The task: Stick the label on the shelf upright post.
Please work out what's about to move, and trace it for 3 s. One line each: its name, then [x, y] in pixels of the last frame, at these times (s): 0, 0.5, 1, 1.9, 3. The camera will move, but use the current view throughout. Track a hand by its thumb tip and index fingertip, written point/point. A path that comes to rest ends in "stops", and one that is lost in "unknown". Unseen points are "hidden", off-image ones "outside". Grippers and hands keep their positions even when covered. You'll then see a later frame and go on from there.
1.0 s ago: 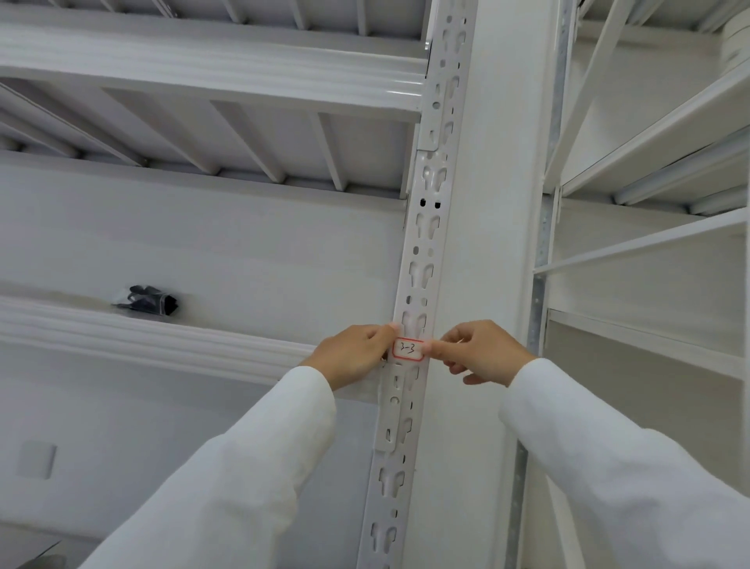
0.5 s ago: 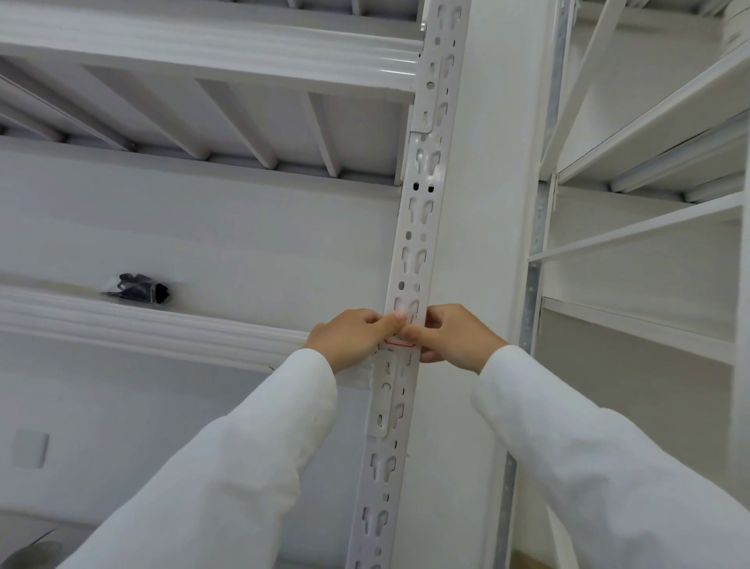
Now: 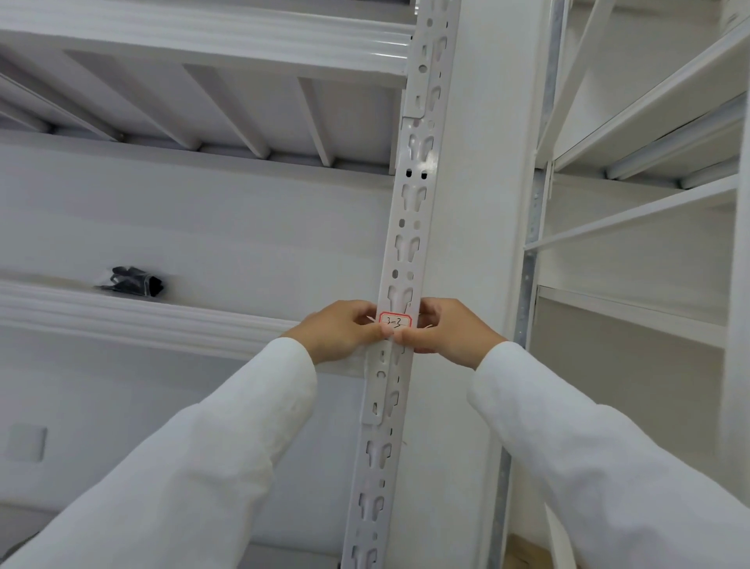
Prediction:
left hand: [398, 326]/[393, 330] [392, 305]/[390, 326] [384, 317]/[388, 323] [379, 322]/[387, 337] [373, 336]/[387, 311]
right hand: [390, 334]/[389, 314] [398, 308]/[392, 318] [395, 322]/[386, 314] [376, 320]/[401, 333] [434, 359]/[423, 324]

